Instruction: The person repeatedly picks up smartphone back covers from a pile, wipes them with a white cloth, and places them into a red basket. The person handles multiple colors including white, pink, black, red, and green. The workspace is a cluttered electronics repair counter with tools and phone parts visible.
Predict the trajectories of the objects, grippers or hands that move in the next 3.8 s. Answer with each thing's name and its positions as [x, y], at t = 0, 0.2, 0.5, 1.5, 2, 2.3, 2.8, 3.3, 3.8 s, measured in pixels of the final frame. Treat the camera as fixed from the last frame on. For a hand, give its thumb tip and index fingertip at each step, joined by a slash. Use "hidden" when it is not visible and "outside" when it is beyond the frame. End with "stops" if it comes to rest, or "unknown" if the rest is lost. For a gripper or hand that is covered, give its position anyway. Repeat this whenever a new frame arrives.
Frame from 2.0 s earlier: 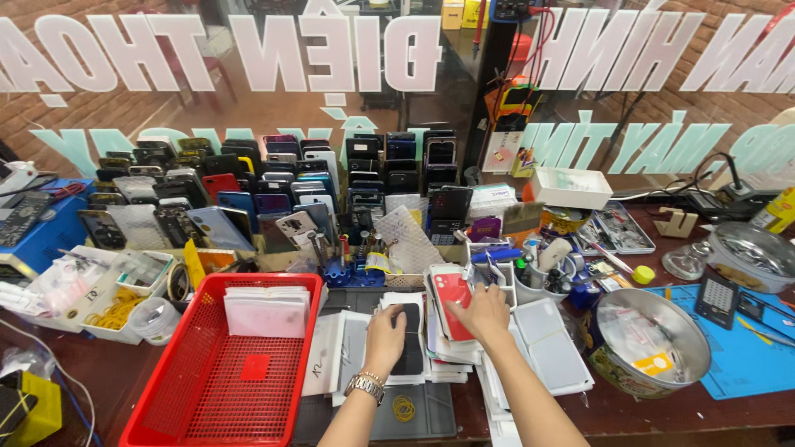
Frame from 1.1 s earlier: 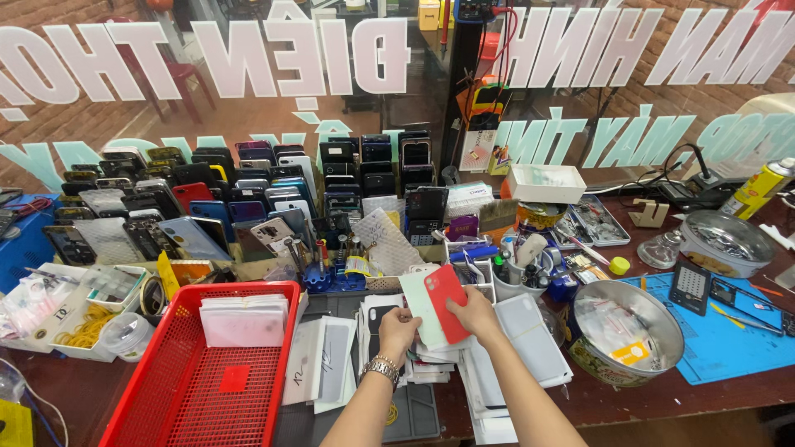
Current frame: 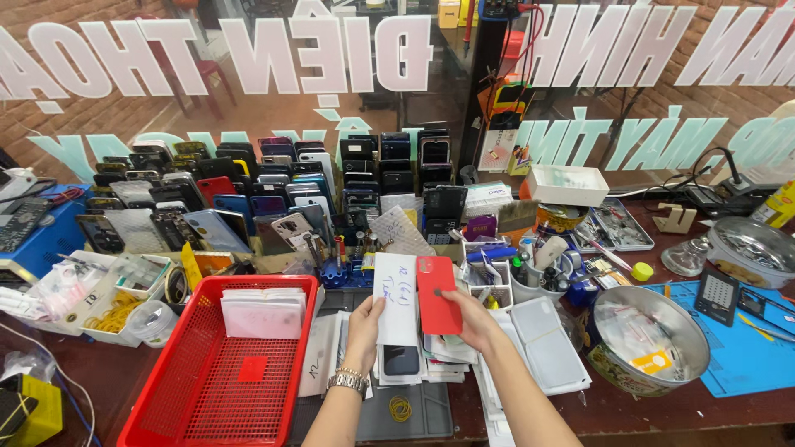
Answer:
red phone back cover: [437, 296] [415, 302] [401, 320] [402, 303] [411, 280] [430, 256] [418, 257] [416, 256] [413, 267]
white sleeve with blue handwriting: [395, 299] [386, 305] [376, 336] [357, 292] [375, 340] [382, 330] [395, 325] [393, 330] [380, 336]
left hand: [383, 300]/[392, 296] [378, 299]/[387, 294] [368, 297]/[377, 301] [325, 294]/[352, 275] [381, 316]/[386, 325] [390, 319]/[393, 315] [398, 324]/[399, 318] [399, 325]/[400, 317] [382, 314]/[390, 316]
right hand: [446, 292]/[435, 289] [420, 302]/[414, 296] [406, 317]/[401, 312] [405, 304]/[398, 290] [413, 283]/[413, 267] [430, 262]/[437, 248] [418, 265]/[423, 251] [417, 262]/[419, 249] [413, 273]/[413, 258]

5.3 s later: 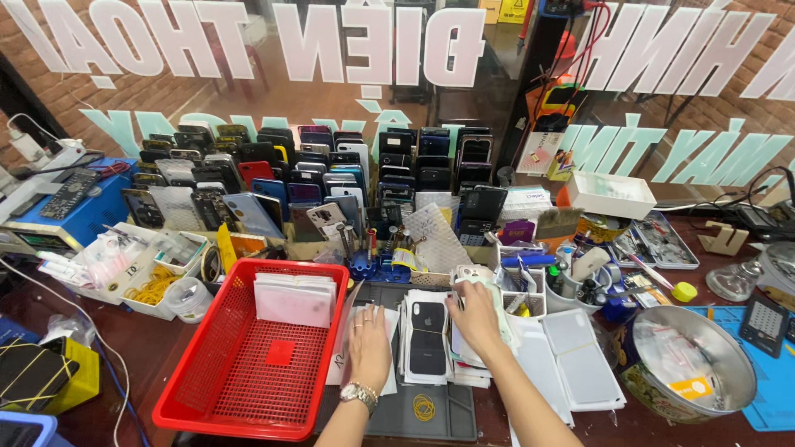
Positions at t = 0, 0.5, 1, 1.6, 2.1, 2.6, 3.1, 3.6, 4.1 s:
white sleeve with blue handwriting: [353, 333] [345, 327] [361, 346] [400, 393] stops
mint green phone back cover: [494, 304] [494, 304] [494, 304] [494, 304] [488, 313] [497, 317] [406, 307] [436, 340] [487, 321]
white sleeve marked 12: hidden [379, 325] [423, 296] [437, 330] [419, 328] [426, 330] [402, 340] [410, 349] [462, 335]
white phone back cover: hidden hidden hidden hidden hidden [464, 299] [475, 291] [480, 311] [525, 280]
left hand: [374, 333]/[374, 305] [366, 331]/[358, 324] [399, 293]/[389, 280] [433, 320]/[425, 281] [432, 316]/[426, 320] [421, 307]/[426, 307] [398, 315]/[403, 318] [409, 323]/[413, 325] [458, 309]/[464, 311]
right hand: [449, 301]/[457, 289] [398, 322]/[400, 309] [432, 296]/[431, 296] [442, 326]/[444, 322] [478, 318]/[511, 308] [498, 310]/[501, 307] [461, 304]/[470, 295] [476, 322]/[505, 299] [536, 280]/[533, 276]

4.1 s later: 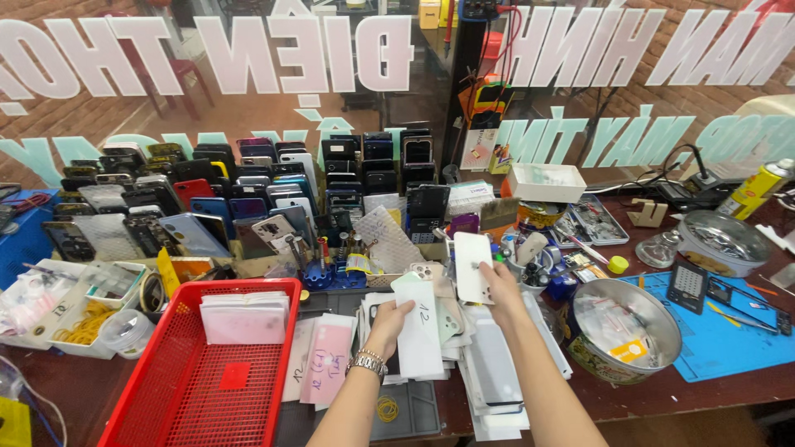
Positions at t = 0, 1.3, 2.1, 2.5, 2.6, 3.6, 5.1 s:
white sleeve marked 12: [419, 328] [361, 317] [367, 322] [356, 339] [355, 339] [351, 357] [336, 316]
white phone back cover: [473, 267] [407, 249] [399, 263] [394, 270] [399, 254] [393, 283] hidden
left hand: [413, 303]/[419, 304] [347, 296]/[351, 293] [359, 299]/[347, 274] [366, 307]/[364, 312] [364, 309]/[363, 314] [361, 305]/[362, 308] [328, 280]/[336, 289]
right hand: [481, 265]/[478, 262] [428, 252]/[434, 230] [373, 305]/[387, 303] [406, 268]/[401, 263] [421, 252]/[412, 244] [412, 263]/[403, 247] [351, 317]/[356, 294]

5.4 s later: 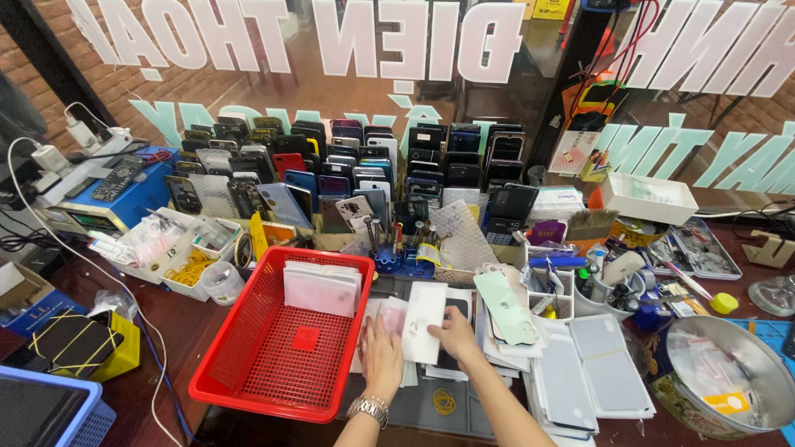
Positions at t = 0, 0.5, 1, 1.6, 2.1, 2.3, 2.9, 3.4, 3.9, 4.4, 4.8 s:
white sleeve with blue handwriting: [391, 324] hidden hidden [387, 331] [418, 332] [411, 330] hidden hidden hidden hidden hidden
mint green phone back cover: [504, 307] [504, 307] [504, 307] [504, 307] [504, 307] [504, 307] [504, 307] [498, 302] [501, 288] [508, 303] [510, 285]
white sleeve marked 12: [424, 322] [396, 322] [393, 327] [408, 335] [433, 318] [429, 321] [423, 350] stops
stack of sleeved back covers: [386, 335] [386, 335] [384, 335] [394, 339] [391, 330] [390, 328] [411, 352] stops
pale green cover in sleeve: hidden hidden hidden hidden [390, 326] [386, 323] [415, 292] hidden hidden hidden hidden
left hand: [394, 329]/[376, 311] [389, 338]/[372, 330] [380, 338]/[370, 330] [391, 346]/[369, 329] [398, 352]/[369, 324] [395, 351]/[363, 313] [413, 308]/[409, 299] [431, 291]/[445, 288] [474, 318]/[463, 313] [447, 298]/[449, 303] [447, 302]/[447, 297]
right hand: [430, 328]/[439, 313] [395, 346]/[417, 314] [392, 341]/[415, 325] [422, 335]/[431, 316] [445, 319]/[449, 304] [442, 320]/[448, 298] [428, 304]/[424, 297] [495, 305]/[513, 289] [476, 319]/[495, 287] [506, 317]/[531, 299] [528, 282]/[529, 273]

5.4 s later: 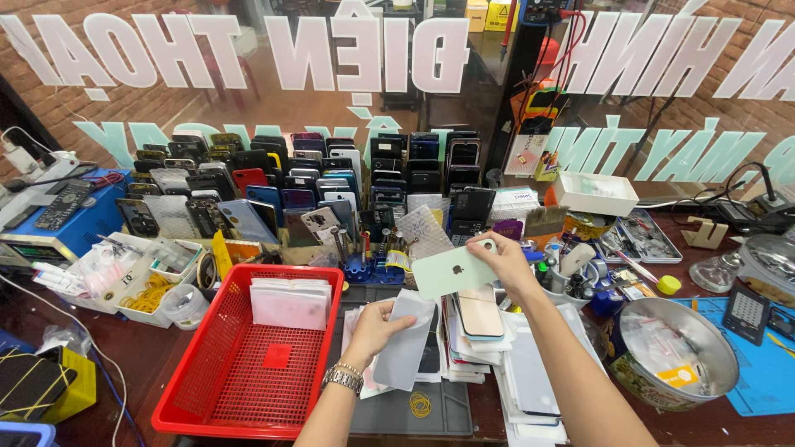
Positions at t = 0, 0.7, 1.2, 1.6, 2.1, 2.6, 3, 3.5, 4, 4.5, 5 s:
mint green phone back cover: [455, 269] [437, 315] [396, 337] [389, 307] [405, 329] [401, 332] [407, 316] hidden hidden hidden hidden
white sleeve marked 12: [382, 350] [382, 350] [382, 350] [382, 350] [365, 333] [362, 339] [366, 324] hidden hidden hidden hidden
plain translucent sleeve: [405, 340] [400, 366] [393, 342] [388, 310] [405, 331] [401, 334] [406, 318] hidden hidden hidden hidden
stack of sleeved back covers: [361, 350] [361, 350] [361, 350] [361, 350] [362, 339] [371, 338] [375, 319] [361, 309] [343, 326] [376, 317] [370, 321]
left hand: [414, 321]/[416, 313] [416, 330]/[419, 335] [399, 306]/[404, 310] [371, 289]/[377, 288] [373, 348]/[348, 337] [374, 338]/[365, 341] [380, 316]/[375, 308] [369, 327]/[360, 304] [361, 344]/[338, 308] [387, 310]/[382, 302] [375, 311]/[376, 304]
right hand: [470, 249]/[468, 246] [430, 279]/[429, 282] [410, 285]/[407, 291] [397, 304]/[395, 296] [411, 324]/[417, 321] [409, 327]/[410, 325] [408, 309]/[407, 298] [377, 334]/[382, 308] [370, 343]/[373, 308] [395, 300]/[389, 296] [413, 396]/[410, 387]

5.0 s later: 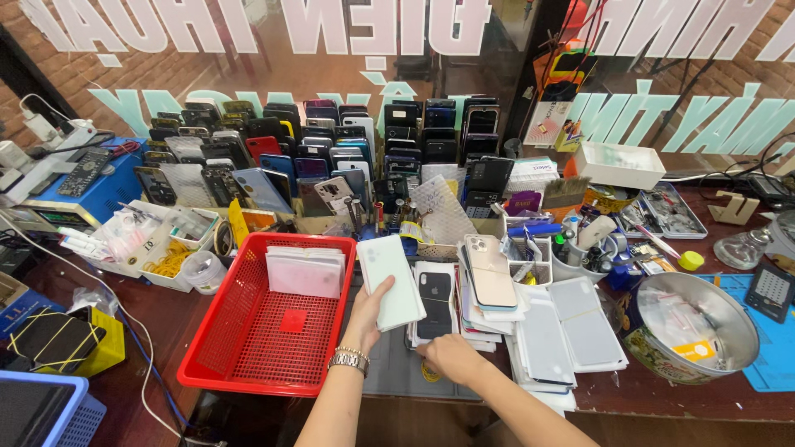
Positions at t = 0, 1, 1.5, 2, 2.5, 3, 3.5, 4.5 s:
stack of sleeved back covers: [391, 282] [400, 263] [412, 290] [387, 282] [379, 272] [358, 273] [316, 250] [293, 276]
yellow rubber band: [430, 369] [424, 252] [427, 272] [397, 279] [383, 271] [364, 272] [324, 250] hidden
left hand: [391, 279]/[392, 273] [398, 258]/[409, 260] [418, 294]/[419, 278] [390, 278]/[387, 267] [351, 257]/[370, 249] [345, 264]/[375, 257] [329, 264]/[300, 255] [318, 287]/[301, 280]
right hand: [427, 363]/[425, 354] [420, 264]/[415, 250] [458, 217]/[431, 238] [419, 263]/[420, 273] [400, 271]/[390, 266] [402, 244]/[395, 248] [344, 268]/[345, 244] [325, 286]/[316, 264]

